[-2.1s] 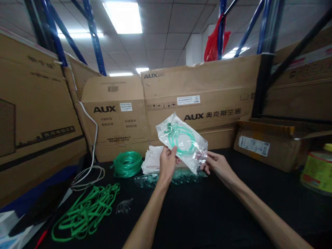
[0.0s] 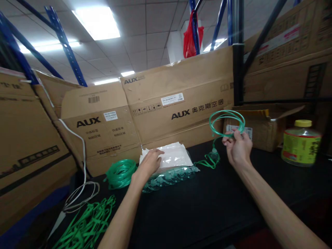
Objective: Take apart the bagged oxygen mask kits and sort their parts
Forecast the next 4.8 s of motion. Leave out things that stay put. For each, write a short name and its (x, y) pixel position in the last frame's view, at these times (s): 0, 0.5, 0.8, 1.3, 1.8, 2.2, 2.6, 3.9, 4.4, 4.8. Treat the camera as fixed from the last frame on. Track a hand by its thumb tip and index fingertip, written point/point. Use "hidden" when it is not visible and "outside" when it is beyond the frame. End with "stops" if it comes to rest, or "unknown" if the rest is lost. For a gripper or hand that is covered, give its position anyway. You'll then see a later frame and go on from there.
coiled green oxygen tube: (227, 124) (224, 123) (227, 122) (232, 121) (227, 105) (229, 144) (221, 195) (206, 192) stops
clear green oxygen mask: (214, 155) (209, 155) (215, 154) (216, 154) (218, 156) (199, 186) (190, 207) (185, 208) (185, 209) (183, 212)
green elastic strap: (206, 163) (203, 162) (209, 162) (209, 162) (214, 173) (205, 216) (185, 244) outside outside outside
left hand: (160, 158)/(163, 154) (169, 165)/(159, 156) (169, 165)/(168, 157) (176, 159)/(173, 156) (218, 167)/(201, 140) (198, 202)/(195, 187) (175, 212)/(184, 205) (190, 215)/(192, 206) (187, 212)/(191, 206) (186, 215)/(188, 208)
right hand: (235, 127)/(235, 131) (233, 126)/(233, 130) (237, 126)/(236, 130) (241, 125)/(239, 129) (240, 112)/(240, 111) (246, 154)/(242, 151) (236, 203)/(233, 194) (195, 214)/(196, 217) (199, 211)/(196, 217) (197, 209)/(196, 219)

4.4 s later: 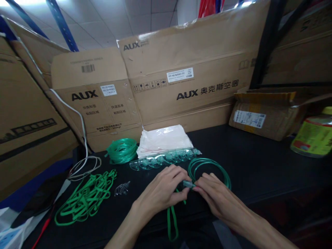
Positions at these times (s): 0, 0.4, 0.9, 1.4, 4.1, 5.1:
coiled green oxygen tube: (209, 172) (208, 172) (206, 172) (208, 171) (120, 144) (119, 144)
clear green oxygen mask: (182, 185) (180, 187) (178, 185) (171, 181) (168, 179) (168, 179)
green elastic strap: (172, 221) (174, 224) (174, 225) (171, 213) (167, 206) (167, 206)
left hand: (186, 188)/(190, 184) (185, 190)/(188, 185) (182, 188)/(186, 183) (175, 184)/(182, 177) (122, 150)/(123, 150) (135, 155)/(137, 151)
right hand: (198, 188)/(194, 193) (196, 187)/(194, 194) (194, 185)/(194, 193) (197, 183)/(191, 181) unknown

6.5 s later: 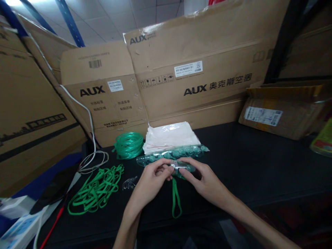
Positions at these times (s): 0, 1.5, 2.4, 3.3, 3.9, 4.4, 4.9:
clear green oxygen mask: (183, 167) (190, 167) (191, 168) (186, 173) (182, 170) stops
green elastic strap: (176, 197) (177, 191) (176, 193) (183, 206) (178, 209) (181, 208) (181, 210)
small metal nose clip: (176, 165) (183, 162) (183, 161) (180, 168) (174, 169) (157, 164) (142, 178)
left hand: (173, 167)/(176, 166) (180, 166)/(180, 167) (184, 167)/(185, 168) (182, 173)/(185, 164) (176, 176)/(176, 164) (159, 169)/(160, 163) (144, 183)/(146, 171)
right hand: (180, 170)/(177, 165) (186, 164)/(181, 161) (186, 163)/(180, 159) (182, 166)/(178, 167) (179, 176)/(176, 165) (179, 173)/(176, 166) (178, 175)/(175, 168)

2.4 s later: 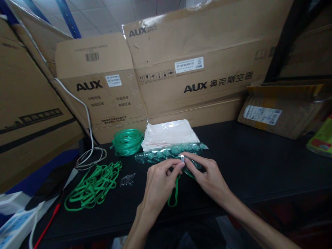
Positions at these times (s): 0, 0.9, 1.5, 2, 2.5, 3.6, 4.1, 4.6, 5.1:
clear green oxygen mask: (189, 165) (183, 171) (179, 168) (179, 169) (178, 170) (178, 171) (179, 166) (182, 164) (179, 170)
green elastic strap: (174, 190) (180, 203) (175, 205) (179, 205) (178, 207) (178, 208) (176, 207) (178, 201) (170, 195)
small metal nose clip: (182, 158) (177, 166) (171, 167) (154, 162) (139, 175) (134, 180) hidden hidden hidden
left hand: (183, 164)/(184, 165) (180, 170)/(184, 162) (175, 173)/(174, 162) (158, 166)/(158, 160) (142, 180)/(144, 168) (135, 174)/(138, 172) (172, 177)/(172, 175) (177, 173)/(180, 172) (171, 174)/(175, 173)
right hand: (185, 161)/(179, 156) (180, 163)/(177, 164) (177, 173)/(174, 162) (177, 170)/(175, 163) (176, 172)/(174, 165) (175, 173)/(172, 166) (177, 169)/(176, 162) (182, 161)/(182, 158) (175, 176)/(174, 153)

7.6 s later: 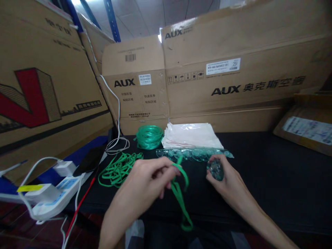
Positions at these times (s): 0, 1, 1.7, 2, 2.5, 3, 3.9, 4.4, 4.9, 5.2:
clear green oxygen mask: (216, 169) (212, 172) (238, 145) (227, 151) (227, 156) (229, 156) hidden hidden hidden hidden
green elastic strap: (180, 195) (115, 166) (105, 173) stops
nested bunch of clear green masks: (212, 154) (212, 154) (212, 154) (212, 154) (212, 154) (213, 156) (202, 157) (207, 158) (226, 168) (189, 170)
left hand: (173, 170)/(172, 182) (134, 167)/(129, 156) (203, 158)/(204, 151) (216, 156)/(220, 150) (215, 158)/(219, 152) (216, 157)/(217, 150) (192, 158)/(193, 150) (193, 158)/(195, 151) (194, 156)/(195, 149) (171, 135)/(175, 132)
right hand: (208, 170)/(210, 163) (206, 176)/(202, 162) (234, 147)/(230, 139) (230, 153)/(222, 144) (228, 157)/(222, 149) (224, 158)/(220, 152) (204, 159)/(200, 151) (208, 160)/(204, 153) (219, 172)/(216, 161) (187, 172)/(183, 162)

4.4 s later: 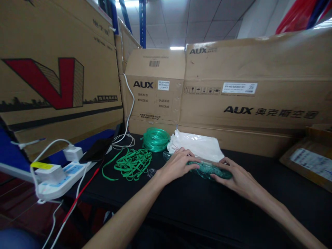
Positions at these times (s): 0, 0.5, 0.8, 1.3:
nested bunch of clear green masks: (215, 171) (234, 186) (194, 180) (183, 167)
left hand: (200, 168)/(202, 163) (201, 167)/(201, 160) (184, 141)/(187, 140) (176, 165)/(177, 153)
right hand: (213, 174)/(210, 166) (224, 188)/(221, 176) (192, 182)/(189, 171) (191, 176)/(191, 163)

